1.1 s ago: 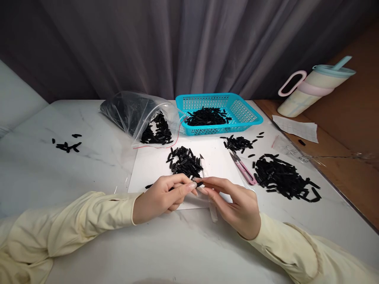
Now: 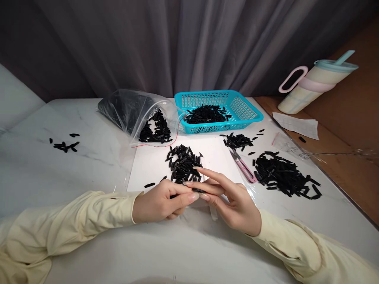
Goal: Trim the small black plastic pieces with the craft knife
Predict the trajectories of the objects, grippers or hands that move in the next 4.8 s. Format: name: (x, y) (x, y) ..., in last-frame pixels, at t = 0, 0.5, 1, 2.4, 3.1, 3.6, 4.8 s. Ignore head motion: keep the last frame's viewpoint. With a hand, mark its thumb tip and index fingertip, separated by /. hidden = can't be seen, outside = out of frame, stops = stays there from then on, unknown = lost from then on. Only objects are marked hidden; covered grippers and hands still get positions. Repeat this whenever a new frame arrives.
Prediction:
small black plastic piece: (200, 191) (202, 189) (209, 184) (205, 193) (203, 189) (198, 188) hidden
handful of black plastic pieces: hidden (160, 211) hidden hidden hidden hidden (171, 184)
left hand: (198, 194)/(176, 208) (202, 197)/(196, 207) (198, 196)/(211, 191) (199, 198)/(202, 208) (198, 184)/(168, 198) (197, 183)/(170, 196) (178, 154)/(191, 163)
right hand: (207, 193)/(196, 169) (205, 193)/(195, 172) (210, 186)/(203, 172) (212, 195)/(200, 177) (205, 192)/(192, 176) (209, 198)/(190, 179) (181, 177)/(171, 175)

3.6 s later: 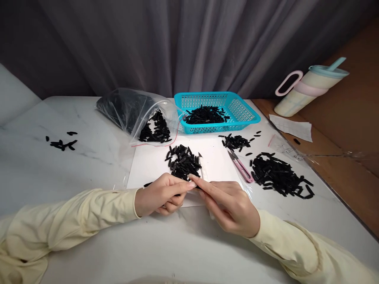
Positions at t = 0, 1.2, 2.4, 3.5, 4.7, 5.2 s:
handful of black plastic pieces: hidden (171, 183) (170, 188) (168, 192) stops
left hand: (196, 182)/(170, 195) (178, 154)/(190, 163) (195, 171)/(187, 184) (196, 182)/(191, 191) (197, 181)/(194, 195) (194, 180)/(200, 196)
right hand: (208, 197)/(190, 179) (181, 176)/(171, 175) (199, 189)/(190, 180) (204, 184)/(201, 181) (205, 188)/(203, 182) (216, 191)/(200, 181)

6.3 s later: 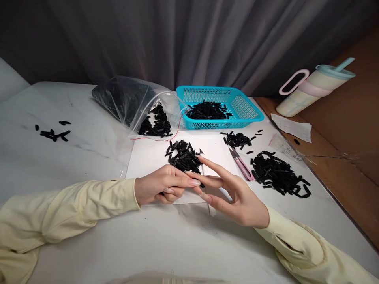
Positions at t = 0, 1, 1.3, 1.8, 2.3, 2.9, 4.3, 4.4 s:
white craft knife: (206, 177) (206, 177) (207, 179) (219, 158) (239, 135) (294, 154) (277, 178) (278, 187)
small black plastic piece: hidden hidden (198, 176) (197, 167) (194, 167) (195, 166) (190, 166) (190, 166)
left hand: (199, 182)/(200, 194) (199, 174)/(172, 191) (199, 171)/(200, 185) (196, 161)/(172, 180) (194, 158)/(188, 183) (193, 160)/(158, 185) (189, 157)/(183, 183) (190, 156)/(186, 180)
right hand: (205, 194)/(199, 156) (209, 183)/(210, 150) (211, 165)/(208, 159) (222, 150)/(213, 142) (216, 144)/(229, 164) (227, 168)/(231, 167) (207, 170)/(223, 184) (206, 171)/(216, 183)

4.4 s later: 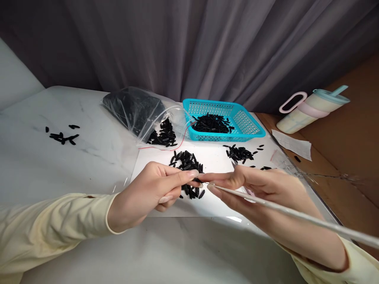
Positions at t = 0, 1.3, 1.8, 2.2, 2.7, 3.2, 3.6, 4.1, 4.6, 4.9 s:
white craft knife: (284, 210) (260, 218) (279, 195) (277, 197) (277, 201) (213, 234) (223, 223) (250, 194) (222, 193) (220, 183)
small black plastic piece: (198, 181) (193, 170) (194, 171) (194, 172) (194, 172) (190, 170) (191, 169) hidden hidden hidden
left hand: (198, 171)/(193, 195) (191, 163)/(197, 175) (194, 165)/(191, 181) (194, 165)/(187, 182) (195, 165)/(188, 183) (190, 164)/(190, 178) (186, 164)/(194, 174) (218, 126)/(207, 139) (235, 124)/(228, 133) (226, 161)/(223, 176)
right hand: (213, 188)/(223, 200) (206, 178)/(214, 190) (208, 178)/(225, 190) (208, 180)/(222, 193) (209, 182)/(223, 195) (202, 196)/(193, 194) (200, 186)/(196, 189) (231, 173)/(222, 165) (233, 171)/(225, 163) (218, 200)/(213, 191)

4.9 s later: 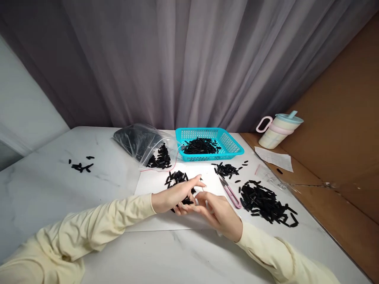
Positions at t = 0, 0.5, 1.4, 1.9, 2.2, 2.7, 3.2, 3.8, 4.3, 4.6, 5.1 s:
small black plastic piece: hidden (190, 213) (191, 214) (191, 215) (192, 214) (191, 214) (190, 212) (190, 203) (188, 202) (188, 203) (191, 204)
handful of black plastic pieces: (187, 200) (183, 210) hidden hidden hidden hidden hidden hidden hidden hidden hidden
left hand: (202, 176)/(207, 190) (205, 188)/(209, 206) (191, 207)/(184, 219) (190, 206)/(177, 217) (190, 208)/(177, 218) (191, 206)/(183, 227) (191, 200)/(183, 223) (190, 197)/(180, 215) (187, 198)/(178, 215) (185, 201)/(177, 215) (186, 205)/(175, 217)
right hand: (197, 206)/(197, 202) (196, 215)/(199, 221) (193, 215)/(200, 221) (189, 218)/(196, 218) (191, 216)/(198, 219) (191, 216)/(197, 217) (192, 216)/(195, 217) (192, 208)/(191, 212) (191, 202)/(189, 210) (191, 204)/(187, 209) (190, 206)/(192, 215)

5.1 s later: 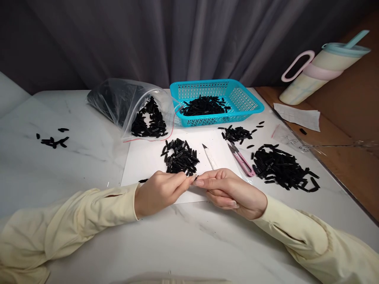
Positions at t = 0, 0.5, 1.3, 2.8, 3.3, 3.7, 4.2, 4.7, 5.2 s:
white craft knife: (212, 165) (212, 165) (212, 165) (219, 170) (218, 155) (230, 148) (229, 145) (280, 139) (276, 144)
small black plastic piece: (195, 178) (191, 178) hidden (195, 182) (194, 180) (193, 181) (191, 178) (189, 171) (188, 168)
left hand: (189, 180)/(176, 194) (189, 171)/(177, 188) (188, 163)/(174, 182) (199, 194)/(196, 205) (201, 189)/(185, 200) (200, 189)/(191, 207) (198, 185)/(194, 205) (199, 179)/(194, 192) (197, 177)/(200, 191)
right hand: (195, 181)/(198, 190) (198, 182)/(193, 186) (198, 182)/(199, 185) (212, 155)/(210, 155) (221, 142)/(214, 141) (221, 136)/(223, 140) (211, 156)/(212, 160) (209, 165)/(215, 168) (207, 167)/(224, 172)

